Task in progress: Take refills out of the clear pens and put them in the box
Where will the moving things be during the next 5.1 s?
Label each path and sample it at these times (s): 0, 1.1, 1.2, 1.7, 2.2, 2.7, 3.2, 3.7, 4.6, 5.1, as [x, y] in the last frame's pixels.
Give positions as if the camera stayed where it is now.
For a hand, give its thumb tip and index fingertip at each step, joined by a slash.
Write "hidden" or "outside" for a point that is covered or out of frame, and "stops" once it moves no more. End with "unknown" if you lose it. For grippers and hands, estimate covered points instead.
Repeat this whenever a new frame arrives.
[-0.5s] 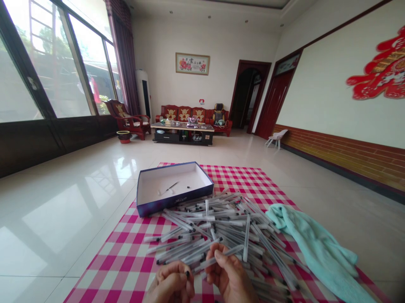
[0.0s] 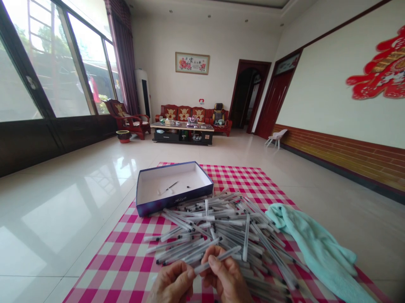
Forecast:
clear plastic pen: [218, 258] [230, 250] [230, 250] [224, 253] hidden hidden hidden hidden hidden hidden
clear plastic pen: hidden hidden hidden hidden hidden [197, 227] [194, 230] [210, 252] [208, 258] [207, 256]
left hand: [196, 265]/[189, 287] [160, 180]/[161, 181] [161, 180]/[162, 181] [200, 243]/[198, 242] [165, 199]/[166, 199] [190, 221]/[196, 219] [184, 226]/[185, 226] [184, 256]/[183, 249] [178, 252]/[175, 273] [175, 249]/[176, 262]
right hand: [211, 254]/[207, 258] [225, 244]/[220, 243] [224, 244]/[220, 244] [216, 249]/[211, 252] [206, 260]/[202, 254] [209, 258]/[205, 256] [205, 262]/[201, 259] [217, 247]/[208, 244] [213, 255]/[203, 255] [214, 253]/[205, 253]

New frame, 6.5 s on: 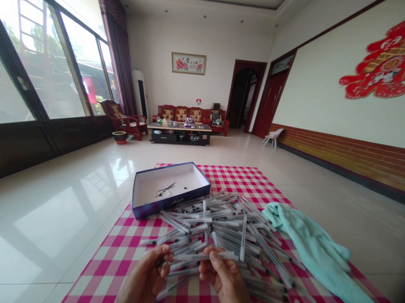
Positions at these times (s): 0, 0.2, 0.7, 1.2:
thin pen refill: hidden hidden [173, 248] [162, 191]
left hand: [167, 247]/[168, 248] [175, 253]/[174, 253] [160, 243]/[157, 247] [143, 190]/[144, 189]

